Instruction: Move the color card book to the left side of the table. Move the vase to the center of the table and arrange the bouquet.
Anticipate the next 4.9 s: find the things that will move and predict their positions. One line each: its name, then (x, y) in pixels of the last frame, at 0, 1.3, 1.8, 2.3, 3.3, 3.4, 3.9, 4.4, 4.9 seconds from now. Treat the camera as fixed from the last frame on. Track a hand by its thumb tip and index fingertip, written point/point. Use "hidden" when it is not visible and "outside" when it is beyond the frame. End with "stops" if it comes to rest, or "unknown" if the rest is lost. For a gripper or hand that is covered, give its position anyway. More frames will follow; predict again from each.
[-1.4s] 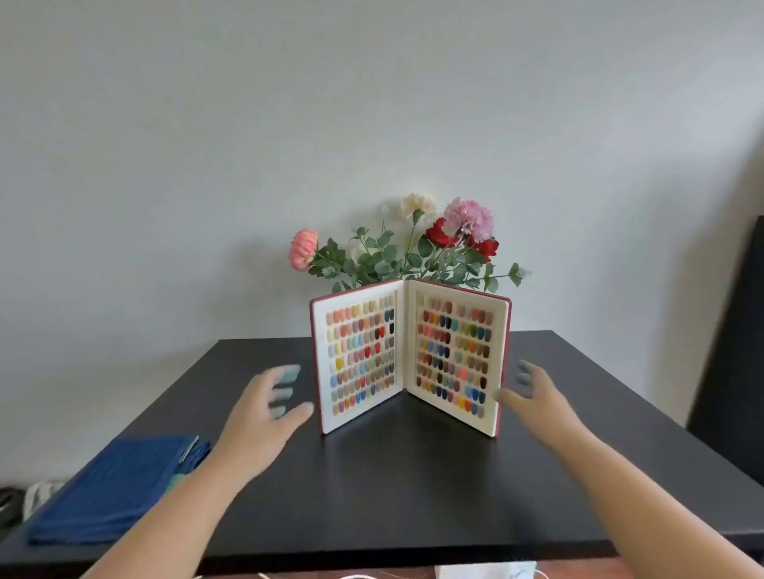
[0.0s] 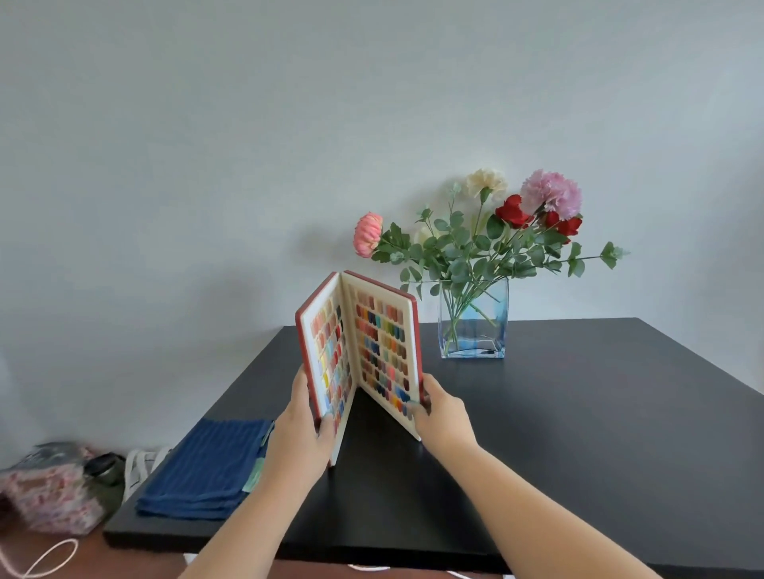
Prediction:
nail color card book: (356, 356) (323, 294) (345, 288) (352, 287) (347, 294) stops
left hand: (334, 413)/(306, 365) (297, 331)/(281, 304) (295, 322)/(285, 304) (298, 320)/(290, 308) (436, 318)/(433, 309) (442, 305)/(437, 294) (441, 293)/(431, 282) (476, 317)/(475, 305) (505, 297)/(515, 270)
right hand: (408, 402)/(416, 372) (373, 318)/(372, 307) (404, 321)/(403, 320) (411, 328)/(416, 318) (484, 331)/(469, 322) (510, 324)/(496, 313) (541, 295)/(536, 291) (509, 266)/(504, 262) (529, 263)/(526, 253)

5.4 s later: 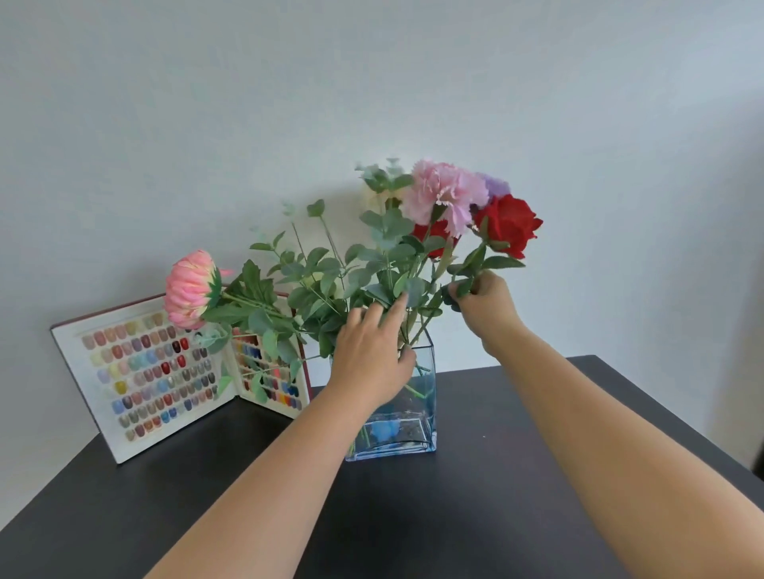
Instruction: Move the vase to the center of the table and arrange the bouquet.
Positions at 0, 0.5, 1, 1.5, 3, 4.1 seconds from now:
bouquet of mixed flowers and greenery: (400, 260) (399, 265) (397, 265) (396, 269) (407, 278) (396, 273)
left hand: (407, 341)/(398, 286) (404, 344)/(406, 295) (411, 351)/(420, 309) (394, 389)/(405, 362) (353, 332)/(330, 330) (341, 296)/(319, 276)
right hand: (456, 288)/(450, 279) (448, 319)/(433, 314) (448, 291)/(453, 264) (403, 293)/(408, 286) (402, 324)/(409, 315) (398, 313)/(424, 298)

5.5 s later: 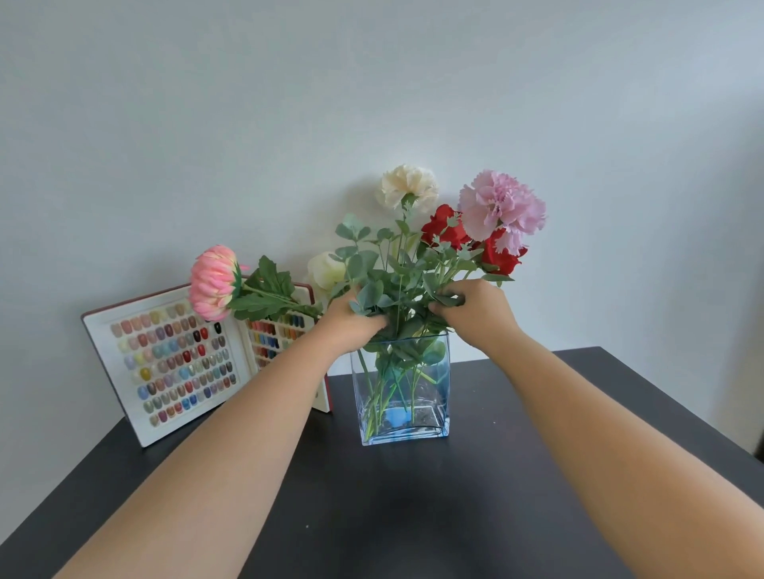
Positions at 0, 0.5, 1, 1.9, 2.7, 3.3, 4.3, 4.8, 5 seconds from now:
coral pink flower stem: (232, 289) (232, 289) (232, 289) (232, 289) (288, 185) (268, 122) (250, 69) (279, 82) (316, 100)
left hand: (388, 315)/(384, 306) (363, 294)/(361, 292) (372, 331)/(371, 329) (353, 352)/(343, 332) (333, 279)/(335, 268) (323, 217)/(331, 213) (306, 188)/(313, 182) (319, 198)/(326, 192) (334, 209)/(340, 204)
right hand: (432, 301)/(436, 299) (429, 294)/(436, 307) (425, 292)/(432, 301) (453, 313)/(456, 295) (469, 332)/(460, 328) (468, 356)/(456, 351) (462, 368)/(450, 360) (468, 382)/(454, 376) (463, 387)/(453, 382)

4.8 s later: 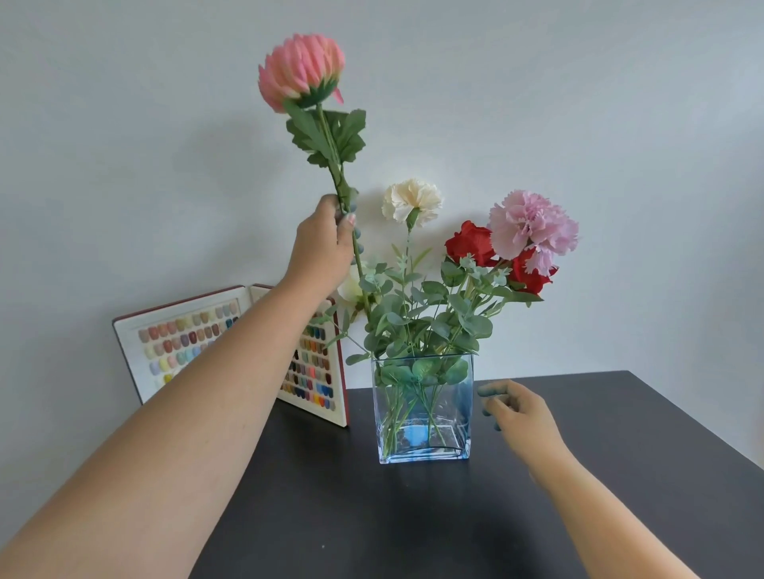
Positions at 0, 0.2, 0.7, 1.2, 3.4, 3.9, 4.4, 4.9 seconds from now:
bouquet of mixed flowers and greenery: (444, 293) (444, 293) (444, 293) (444, 293) (433, 278) (437, 279) (434, 276) (440, 281)
coral pink flower stem: (314, 100) (349, 117) (356, 162) (336, 204) (346, 215) stops
left hand: (348, 213)/(354, 207) (361, 224)/(368, 219) (375, 261)/(373, 262) (364, 302)/(365, 299) (373, 324)/(382, 314) (373, 325)/(380, 312) (374, 328)/(383, 317) (376, 327)/(368, 316)
right hand: (491, 404)/(477, 397) (487, 409)/(476, 402) (495, 418)/(482, 410) (498, 422)/(486, 414) unknown

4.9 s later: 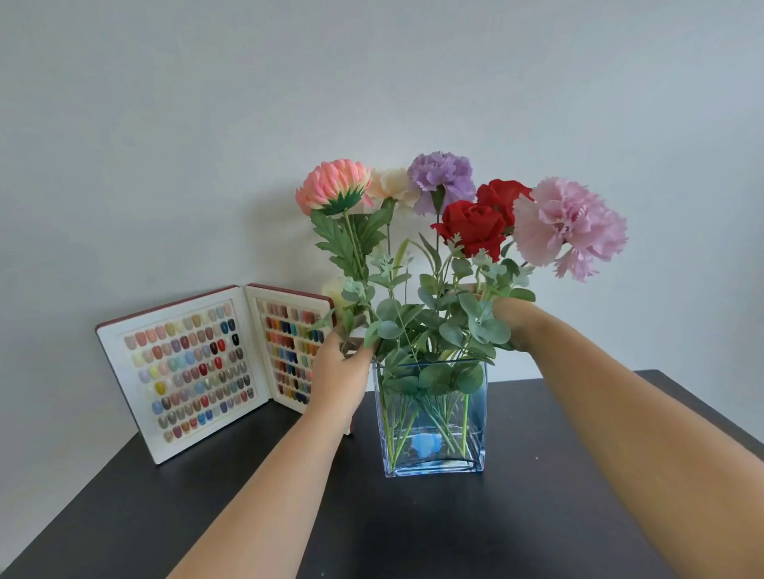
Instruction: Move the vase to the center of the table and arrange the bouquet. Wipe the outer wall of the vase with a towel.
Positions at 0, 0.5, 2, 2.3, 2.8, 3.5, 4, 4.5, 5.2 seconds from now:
blue towel: hidden hidden hidden hidden outside outside outside outside (533, 510)
left hand: (377, 329)/(369, 317) (376, 352)/(367, 341) (422, 334)/(405, 348) (396, 375)/(371, 346) (134, 550)/(142, 527) outside outside outside/(263, 531) (369, 403)/(367, 396)
right hand: (484, 326)/(478, 338) (483, 306)/(476, 306) (454, 331)/(457, 344) (484, 371)/(498, 347) (249, 552)/(224, 550) outside outside outside (541, 447)/(553, 446)

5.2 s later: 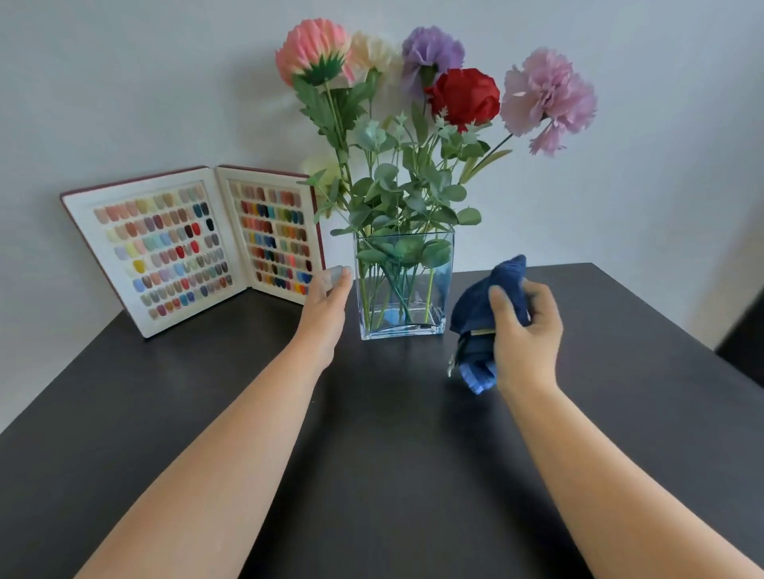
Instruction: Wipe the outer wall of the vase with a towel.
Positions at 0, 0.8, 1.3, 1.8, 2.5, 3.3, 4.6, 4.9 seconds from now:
blue towel: (487, 320) (414, 300) (394, 308) (396, 292) (472, 322) (486, 329) (444, 316) (450, 303)
left hand: (350, 270)/(347, 269) (362, 271)/(359, 253) (339, 261)/(351, 257) (355, 263)/(360, 261) (373, 292)/(362, 264) stops
right hand: (496, 291)/(505, 288) (422, 315)/(406, 310) (389, 328)/(373, 329) (396, 310)/(374, 309) (459, 341)/(435, 339) (473, 337)/(446, 332) (458, 324)/(437, 323) (466, 272)/(454, 251)

